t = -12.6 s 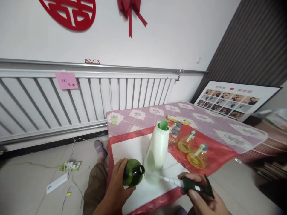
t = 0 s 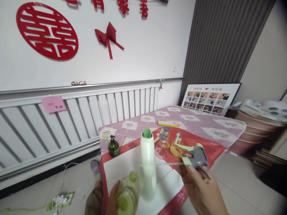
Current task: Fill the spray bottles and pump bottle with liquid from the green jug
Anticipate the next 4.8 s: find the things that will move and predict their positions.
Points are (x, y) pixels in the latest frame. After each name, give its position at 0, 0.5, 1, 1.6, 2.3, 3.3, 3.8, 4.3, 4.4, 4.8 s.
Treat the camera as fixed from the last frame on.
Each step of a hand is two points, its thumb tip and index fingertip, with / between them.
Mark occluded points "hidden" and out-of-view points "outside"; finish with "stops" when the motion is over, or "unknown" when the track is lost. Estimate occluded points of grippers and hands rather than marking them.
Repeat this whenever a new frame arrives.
yellow-green clear spray bottle: hidden (123, 161) (127, 140) (130, 135) (131, 134) (132, 132) (133, 131) (134, 131) stops
grey and green spray trigger head: (196, 158) (198, 170) (181, 172) (179, 172) (176, 173) stops
right hand: (186, 161)/(187, 158) (185, 165)/(188, 168) (172, 169)/(175, 168) unknown

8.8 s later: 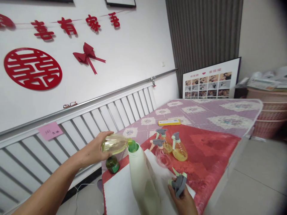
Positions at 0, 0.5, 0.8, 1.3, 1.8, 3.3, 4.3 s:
left hand: (111, 152)/(114, 133) (111, 152)/(113, 132) (111, 152)/(113, 133) (110, 152)/(112, 131) (112, 153)/(112, 133) (111, 150)/(112, 131) (112, 148)/(118, 129)

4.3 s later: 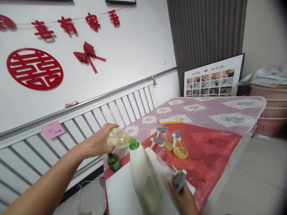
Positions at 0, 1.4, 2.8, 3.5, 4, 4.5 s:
yellow-green clear spray bottle: (119, 138) (111, 140) outside outside outside outside
grey and green spray trigger head: (178, 180) (180, 182) (182, 192) (138, 213) outside outside
left hand: (113, 146)/(119, 127) (108, 148)/(106, 130) outside/(115, 212) outside outside outside
right hand: (169, 181)/(172, 177) (169, 181)/(174, 177) (168, 206)/(170, 196) outside/(131, 209) outside/(130, 213) outside

